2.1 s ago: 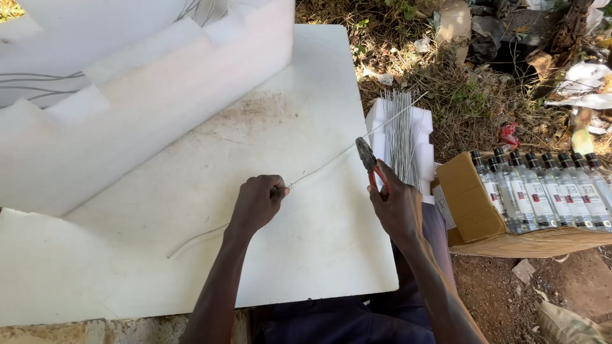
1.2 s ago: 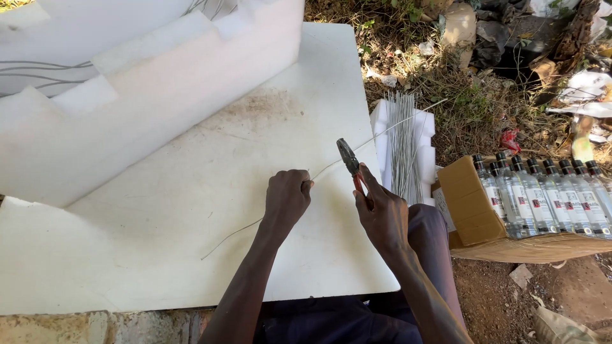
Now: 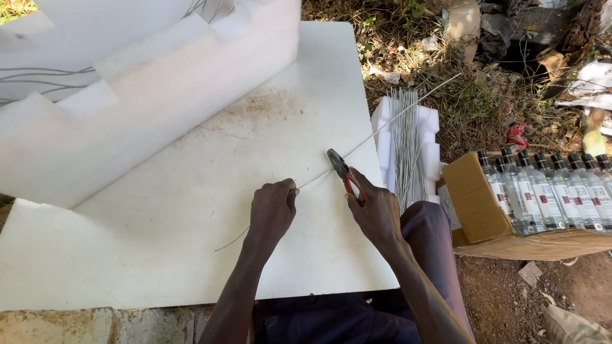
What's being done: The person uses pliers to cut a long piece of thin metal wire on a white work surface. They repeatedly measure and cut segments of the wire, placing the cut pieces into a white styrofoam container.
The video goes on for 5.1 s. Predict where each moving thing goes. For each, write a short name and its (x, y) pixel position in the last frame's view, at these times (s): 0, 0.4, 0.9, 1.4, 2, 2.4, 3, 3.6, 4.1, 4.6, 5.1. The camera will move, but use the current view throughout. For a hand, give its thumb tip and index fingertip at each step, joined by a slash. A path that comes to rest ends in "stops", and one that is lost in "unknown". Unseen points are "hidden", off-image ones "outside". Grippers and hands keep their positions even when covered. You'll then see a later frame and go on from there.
red-handled pliers: (343, 173) (350, 161) (356, 171) (346, 160) (340, 173) (342, 171) (345, 168) (330, 176) (323, 186) (332, 181) (361, 172)
long thin metal wire: (330, 168) (328, 160) (326, 160) (327, 167) (326, 166) (327, 163) (331, 160) (336, 156) (332, 155) (332, 156) (341, 165)
left hand: (292, 194)/(292, 199) (289, 190)/(290, 195) (288, 198)/(291, 205) (290, 194)/(290, 204) (287, 193)/(287, 205) (288, 192)/(289, 202) (269, 206)/(268, 210) (285, 196)/(283, 206) (280, 194)/(279, 207) (280, 194)/(284, 202) (295, 201)/(296, 210)
right hand: (350, 198)/(350, 170) (356, 187)/(357, 163) (359, 196)/(364, 172) (351, 185)/(352, 160) (350, 196)/(347, 171) (352, 195)/(349, 169) (350, 193)/(352, 167) (340, 203)/(340, 179) (333, 210)/(331, 187) (339, 206)/(339, 184) (361, 199)/(371, 178)

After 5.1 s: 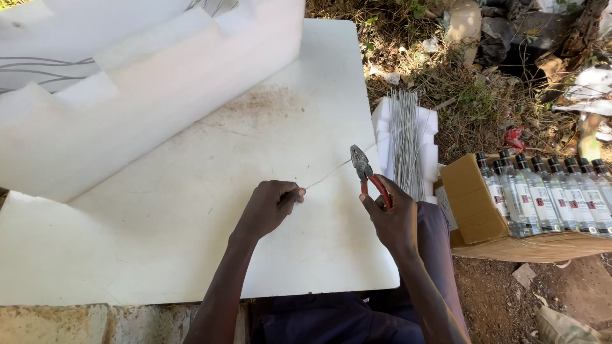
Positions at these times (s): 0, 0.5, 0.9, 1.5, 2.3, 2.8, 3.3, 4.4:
red-handled pliers: (364, 171) (367, 175) (366, 172) (369, 167) (373, 163) (381, 160) (370, 162) (375, 160)
long thin metal wire: (344, 163) (346, 156) (346, 154) (348, 154) (352, 154) (361, 152) stops
left hand: (296, 198)/(298, 207) (294, 192)/(296, 202) (292, 188)/(292, 202) (293, 188)/(294, 203) (294, 190)/(296, 202) (293, 187)/(288, 203) (296, 186)/(290, 204) (279, 198)/(285, 205)
right hand: (364, 197)/(374, 177) (368, 202)/(377, 182) (368, 197)/(377, 175) (372, 190)/(379, 169) (373, 188)/(382, 166) (380, 186)/(389, 164) (373, 184)/(375, 162) (378, 181)/(381, 159)

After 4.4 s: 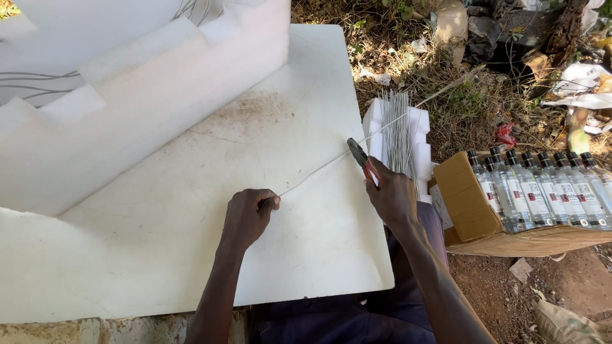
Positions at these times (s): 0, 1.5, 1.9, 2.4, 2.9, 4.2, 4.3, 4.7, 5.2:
red-handled pliers: (362, 161) (304, 197) (304, 197) (304, 197) (349, 190) (380, 148) (384, 147) (368, 157) (374, 157)
long thin metal wire: (346, 152) (242, 156) (201, 209) (187, 211) (185, 215) stops
left hand: (270, 202)/(276, 209) (304, 209)/(306, 236) (271, 201)/(275, 196) (248, 185)/(253, 181) (242, 193)/(250, 190) (242, 196)/(246, 199) (240, 197)/(244, 200) stops
right hand: (367, 182)/(370, 159) (347, 205)/(357, 212) (317, 191)/(322, 198) (312, 213)/(313, 175) (358, 201)/(348, 178) (381, 164)/(382, 130) (386, 160)/(389, 127) (370, 170)/(363, 140) (375, 171)/(369, 139)

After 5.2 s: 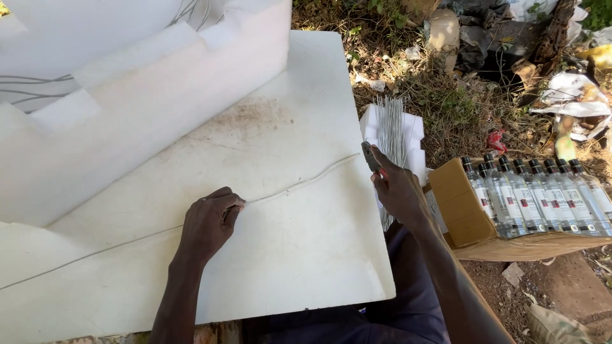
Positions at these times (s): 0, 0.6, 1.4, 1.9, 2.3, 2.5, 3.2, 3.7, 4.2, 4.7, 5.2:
red-handled pliers: (374, 165) (357, 152) (372, 159) (365, 152) (360, 166) (360, 158) (351, 168) (366, 158) (359, 145) (356, 167) (355, 160)
long thin metal wire: (179, 226) (179, 231) (175, 237) (175, 240) (176, 240) (176, 241) (173, 242) (174, 209) (170, 209) (174, 211) (178, 222)
left hand: (238, 208)/(240, 211) (238, 209)/(239, 215) (235, 205)/(238, 212) (235, 205)/(240, 207) (234, 205)/(239, 203) (236, 205)/(240, 204) (235, 210)/(231, 225) (242, 187)/(237, 202) (241, 189)/(234, 202) (243, 184)/(240, 199) (247, 191)/(238, 206)
right hand: (374, 179)/(369, 147) (362, 165)/(352, 133) (373, 171)/(369, 140) (368, 164)/(362, 133) (367, 174)/(358, 147) (365, 170)/(356, 142) (358, 181)/(348, 152) (372, 177)/(366, 143) (364, 162)/(357, 128) (362, 183)/(353, 155) (359, 178)/(352, 144)

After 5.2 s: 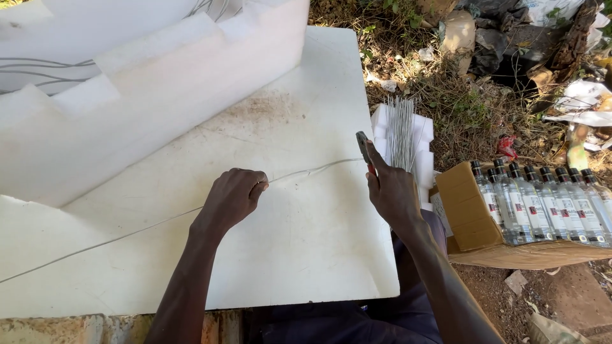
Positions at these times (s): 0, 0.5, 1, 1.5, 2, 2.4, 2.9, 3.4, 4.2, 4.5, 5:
red-handled pliers: (367, 159) (375, 164) (370, 164) (371, 160) (365, 158) (363, 165) (367, 162) (359, 173) (361, 185) (357, 180) (355, 166)
left hand: (258, 184)/(249, 198) (263, 186)/(253, 199) (264, 187)/(253, 200) (264, 189)/(262, 193) (264, 189)/(253, 202) (264, 190)/(255, 203) (266, 192)/(258, 204) (267, 191)/(259, 204) (268, 190)/(265, 199) stops
right hand: (370, 176)/(365, 142) (373, 181)/(372, 145) (373, 183)/(369, 149) (372, 180)/(372, 144) (366, 177)/(364, 140) (366, 185)/(364, 150) (369, 184)/(371, 149) (364, 192)/(359, 162) (365, 209)/(361, 174) (360, 204)/(357, 168) (361, 190)/(357, 153)

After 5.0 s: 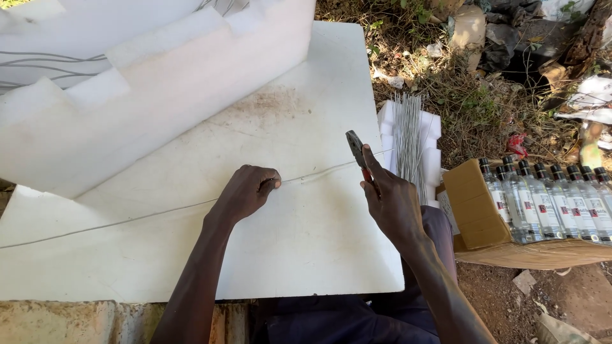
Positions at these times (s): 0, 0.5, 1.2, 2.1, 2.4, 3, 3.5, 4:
red-handled pliers: (361, 161) (354, 178) (351, 163) (343, 179) (348, 183) (326, 179) (316, 183) (328, 190)
right hand: (367, 185)/(364, 147) (362, 197)/(352, 164) (357, 187)/(353, 151) (351, 200)/(343, 169) (355, 204)/(349, 170) (334, 202)/(326, 171) (325, 207)/(314, 179) (336, 212)/(328, 181)

